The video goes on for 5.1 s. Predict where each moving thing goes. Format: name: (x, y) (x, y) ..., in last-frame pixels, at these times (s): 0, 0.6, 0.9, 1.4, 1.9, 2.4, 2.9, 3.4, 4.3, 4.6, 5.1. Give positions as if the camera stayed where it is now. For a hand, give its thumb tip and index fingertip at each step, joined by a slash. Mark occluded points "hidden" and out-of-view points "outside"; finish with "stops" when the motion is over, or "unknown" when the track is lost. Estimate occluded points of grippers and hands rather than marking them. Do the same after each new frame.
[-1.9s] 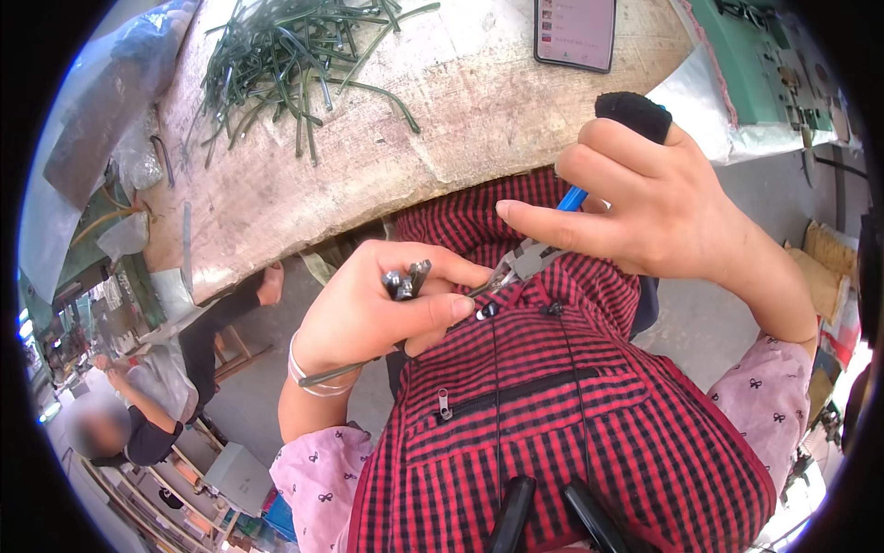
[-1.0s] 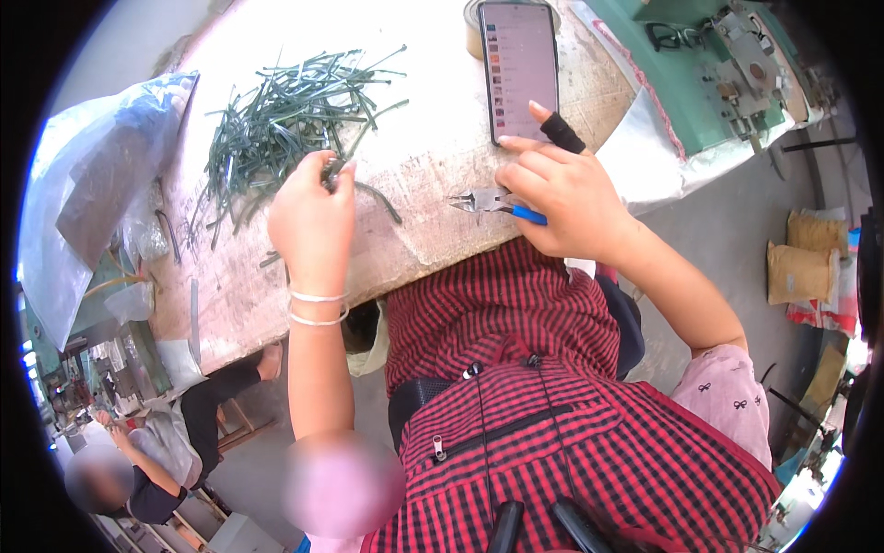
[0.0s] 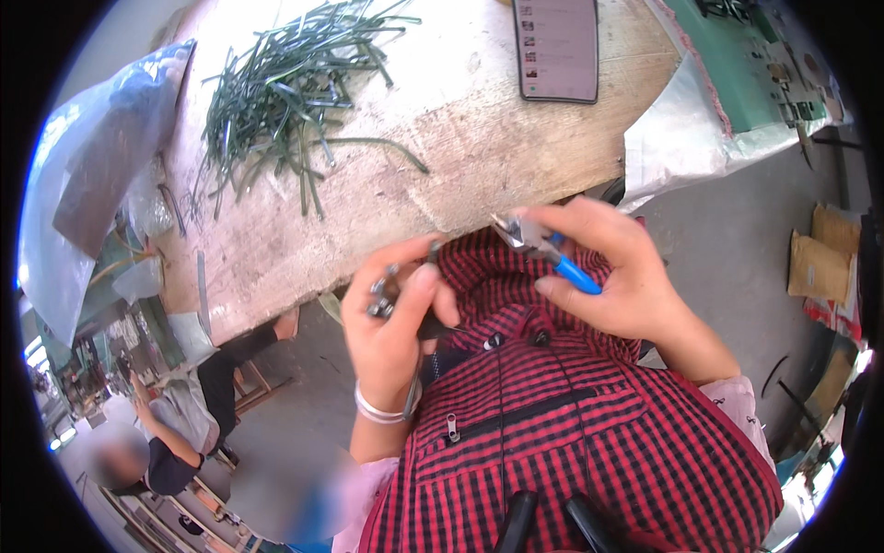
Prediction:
blue-handled pliers: (541, 245) (518, 277) (536, 303) (542, 294) (586, 251) (562, 242) (524, 251) (518, 274) (567, 306) (554, 294) (591, 262)
bunch of dark green eyeglass arms: (389, 296) (390, 318) (413, 337) (423, 331) (310, 186) (275, 181) (395, 325) (390, 321) (425, 344) (424, 336) (326, 194)
dark green eyeglass arm: (376, 141) (376, 141) (376, 141) (376, 141) (376, 141) (396, 246) (424, 363) (413, 373) (418, 388) (411, 385) hidden
left hand: (427, 269)/(427, 240) (440, 300)/(453, 270) (470, 348)/(484, 329) (482, 351)/(490, 328) (324, 168)/(327, 160) (322, 126)/(319, 117) (450, 307)/(453, 253) (448, 309)/(455, 264) (487, 365)/(506, 330) (480, 358)/(495, 319) (332, 177)/(348, 152)
right hand: (552, 283)/(526, 218) (566, 285)/(511, 237) (587, 269)/(528, 265) (592, 265)/(532, 264) (580, 274)/(558, 225) (557, 276)/(535, 243) (563, 267)/(523, 217) (575, 290)/(519, 242) (592, 283)/(544, 270) (598, 255)/(536, 257) (606, 288)/(566, 247)

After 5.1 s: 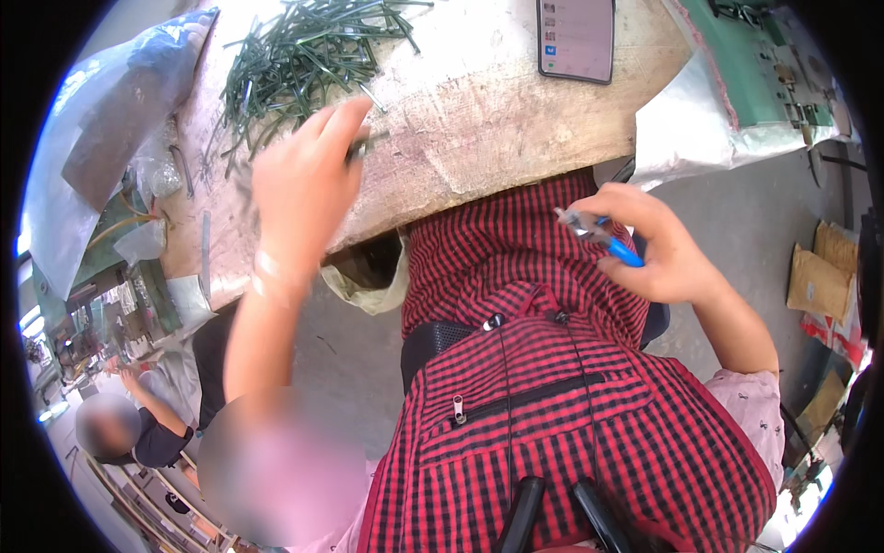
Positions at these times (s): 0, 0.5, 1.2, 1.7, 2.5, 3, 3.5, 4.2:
blue-handled pliers: (599, 234) (570, 245) (621, 28) (538, 226) (538, 228) (550, 266) (539, 259) (554, 257)
bunch of dark green eyeglass arms: (338, 155) (261, 135) (407, 262) (425, 260) (402, 259) (432, 294) (415, 281) (302, 155)
left hand: (345, 139)/(363, 114) (343, 77)/(330, 42) (444, 239)/(456, 214) (478, 236)/(483, 202) (467, 250)/(478, 226) (486, 321)/(498, 294) (474, 309)/(483, 278) (378, 146)/(406, 125)
right hand: (614, 261)/(575, 216) (577, 280)/(550, 226) (624, 46)/(606, 27) (562, 245)/(533, 198) (584, 240)/(531, 191) (591, 240)/(535, 230) (582, 234)/(528, 223) (549, 307)/(514, 249)

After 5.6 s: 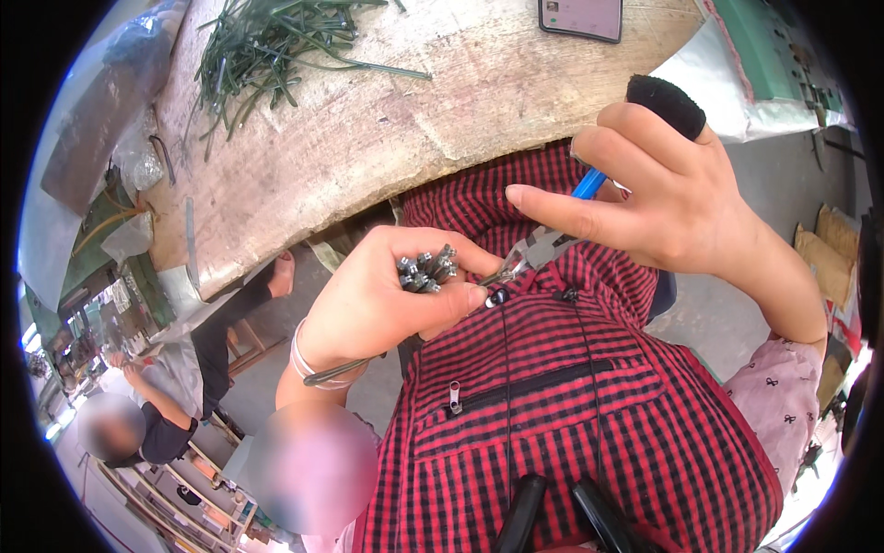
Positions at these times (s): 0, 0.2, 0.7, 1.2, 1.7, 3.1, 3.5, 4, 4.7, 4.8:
blue-handled pliers: (557, 236) (563, 238) (578, 241) (582, 199) (542, 190) (607, 172) (580, 223) (581, 141) (532, 201) (530, 204)
bunch of dark green eyeglass arms: (425, 275) (421, 272) (432, 268) (396, 75) (401, 234) (297, 199) (341, 100) (420, 272) (389, 242) (385, 242)
dark green eyeglass arm: (367, 66) (367, 66) (367, 66) (438, 43) (429, 282) hidden hidden hidden hidden hidden
dark green eyeglass arm: hidden hidden hidden hidden (328, 67) (328, 67) (412, 78) (475, 238) (420, 304) (413, 308)
left hand: (483, 292)/(493, 274) (485, 298)/(499, 273) (490, 290)/(509, 268) (420, 52)/(431, 37) (456, 211)/(458, 169) (350, 177)/(345, 144) (360, 82)/(376, 62) (481, 241)/(449, 174) (451, 227)/(459, 184) (447, 228)/(459, 188)
right hand: (602, 198)/(534, 192) (611, 207)/(551, 200) (603, 228)/(557, 205) (566, 253)/(540, 196) (563, 214)/(537, 154) (612, 198)/(590, 144) (587, 246)/(564, 199) (551, 190)/(529, 163) (579, 219)/(531, 157) (585, 219)/(529, 160)

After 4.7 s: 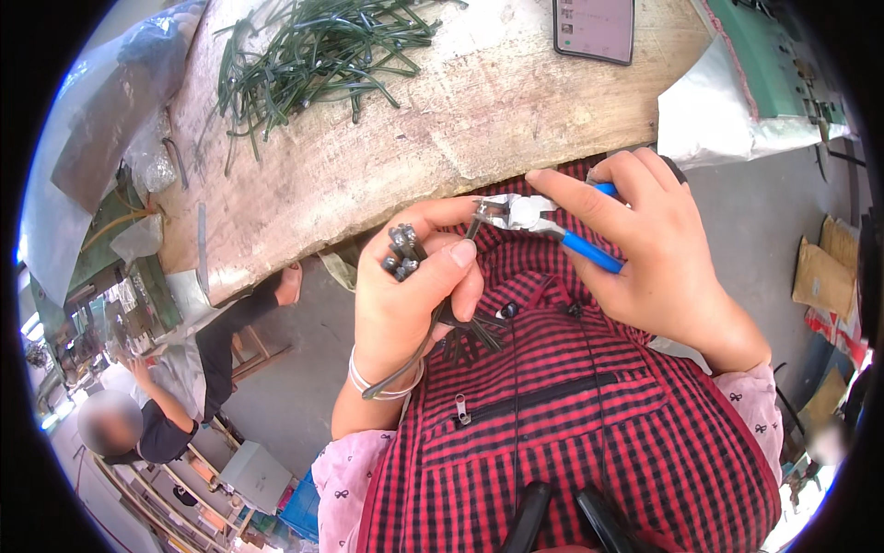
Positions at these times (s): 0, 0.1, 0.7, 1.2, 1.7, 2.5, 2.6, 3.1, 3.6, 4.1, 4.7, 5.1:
blue-handled pliers: (544, 220) (543, 224) (574, 253) (621, 203) (605, 229) (577, 221) (575, 208) (561, 211) (582, 260) (582, 270) (619, 211) (596, 240)
bunch of dark green eyeglass arms: (406, 257) (403, 257) (441, 285) (371, 263) (330, 48) (320, 80) (296, 117) (421, 243) (436, 279) (439, 286) (328, 102) (294, 77)
dark green eyeglass arm: (437, 318) (429, 322) (422, 348) hidden hidden hidden hidden hidden hidden hidden hidden hidden
dark green eyeglass arm: hidden hidden hidden hidden hidden (393, 73) (393, 73) (393, 73) (393, 73) (393, 73) (393, 73) (355, 123)
left hand: (467, 244)/(475, 203) (463, 245)/(475, 207) (500, 313)/(510, 282) (418, 243)/(432, 212) (346, 47)/(356, 30) (356, 67)/(333, 47) (354, 92)/(340, 51) (483, 235)/(491, 199) (500, 322)/(513, 293) (504, 315)/(520, 288) (368, 96)/(353, 97) (341, 51)/(321, 58)
right hand: (588, 238)/(545, 178) (594, 238)/(543, 181) (624, 217)/(558, 208) (625, 217)/(597, 175) (612, 242)/(591, 202) (578, 271)/(546, 209) (585, 269)/(542, 207) (594, 233)/(558, 173) (635, 222)/(567, 221) (602, 245)/(564, 231) (619, 237)/(601, 186) (594, 270)/(576, 214)

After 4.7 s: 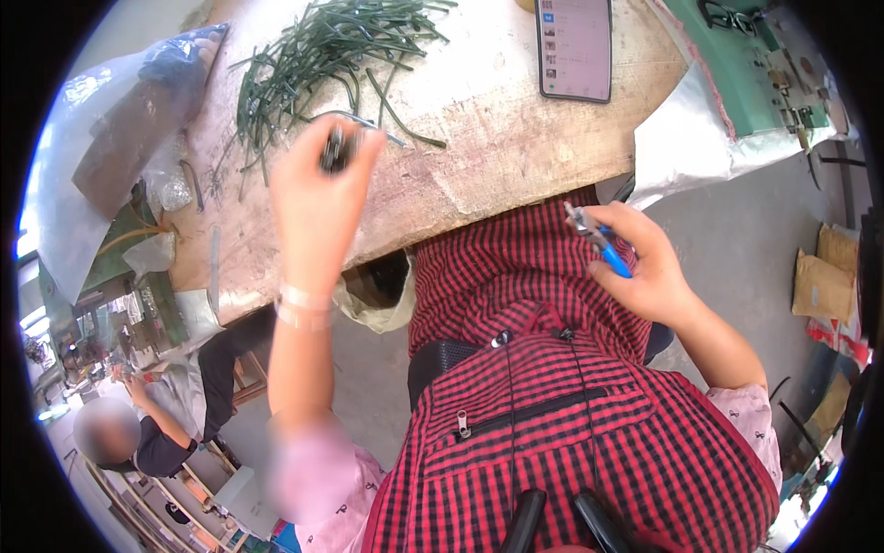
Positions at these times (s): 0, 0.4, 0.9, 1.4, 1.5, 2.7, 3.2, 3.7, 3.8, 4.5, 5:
blue-handled pliers: (598, 239) (579, 268) (531, 244) (562, 282) (558, 277) (562, 293) (558, 252) (524, 250) (527, 253) (542, 273) (545, 266)
bunch of dark green eyeglass arms: (337, 149) (308, 126) (417, 274) (442, 305) (446, 306) hidden (393, 261) (398, 282) (397, 283) (431, 300) (417, 290)
dark green eyeglass arm: (395, 119) (360, 169) (438, 333) (419, 362) (416, 363) hidden hidden hidden hidden hidden hidden
left hand: (372, 144)/(358, 145) (348, 104)/(330, 109) (466, 264)/(469, 234) (491, 334)/(499, 310) (492, 335)/(496, 309) (387, 79)/(373, 71) (439, 248)/(450, 199) (449, 277)/(459, 240) (449, 280)/(462, 246) (477, 320)/(493, 301) (468, 307)/(484, 285)
right hand: (600, 263)/(580, 218) (579, 296)/(560, 245) (566, 257)/(527, 212) (598, 249)/(545, 240) (599, 247)/(541, 240) (574, 301)/(549, 266) (573, 283)/(540, 216) (573, 268)/(517, 210) (578, 266)/(519, 216) (581, 240)/(516, 238) (580, 252)/(532, 232)

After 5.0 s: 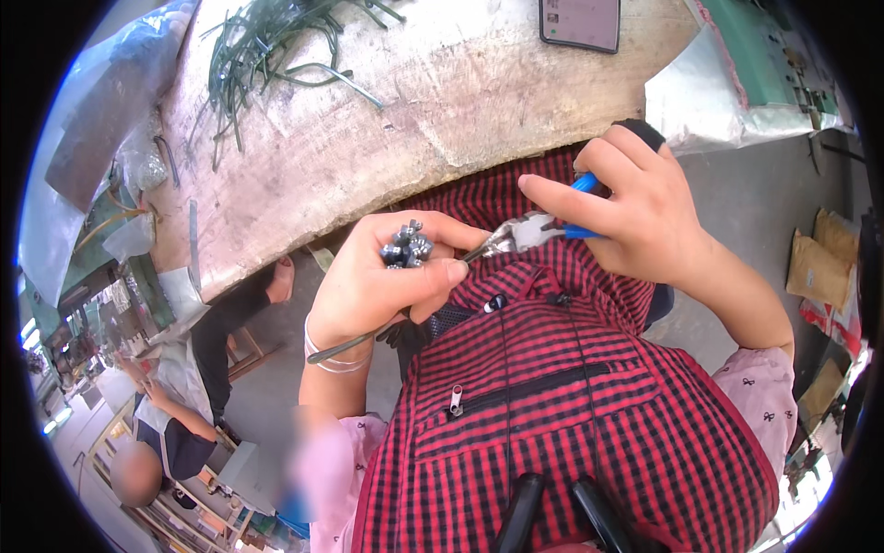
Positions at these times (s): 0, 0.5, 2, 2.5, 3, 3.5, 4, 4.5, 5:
blue-handled pliers: (550, 225) (578, 195) (547, 229) (544, 229) (553, 238) (607, 201) (553, 236) (540, 194) (554, 193)
bunch of dark green eyeglass arms: (406, 250) (300, 140) (418, 261) (401, 257) (404, 268) (343, 276) hidden hidden hidden
dark green eyeglass arm: (338, 76) (337, 76) (389, 337) (381, 338) (386, 349) hidden hidden hidden hidden
dark green eyeglass arm: (304, 83) (304, 83) (304, 83) (304, 83) (304, 83) (304, 83) (304, 83) (323, 114) (443, 279)
left hand: (465, 270)/(482, 245) (347, 115)/(367, 87) (472, 285)/(481, 264) (465, 281)/(475, 258) (475, 297)/(487, 271) (372, 275)/(367, 255) (281, 88)/(270, 103) (325, 136)/(312, 138) (468, 227)/(469, 182)
right hand: (588, 212)/(537, 186) (580, 220)/(555, 163) (598, 191)/(530, 183) (594, 204)/(524, 186) (594, 211)/(531, 192) (602, 212)/(571, 170) (565, 260)/(534, 214) (552, 241)/(511, 219) (559, 234)/(538, 168)

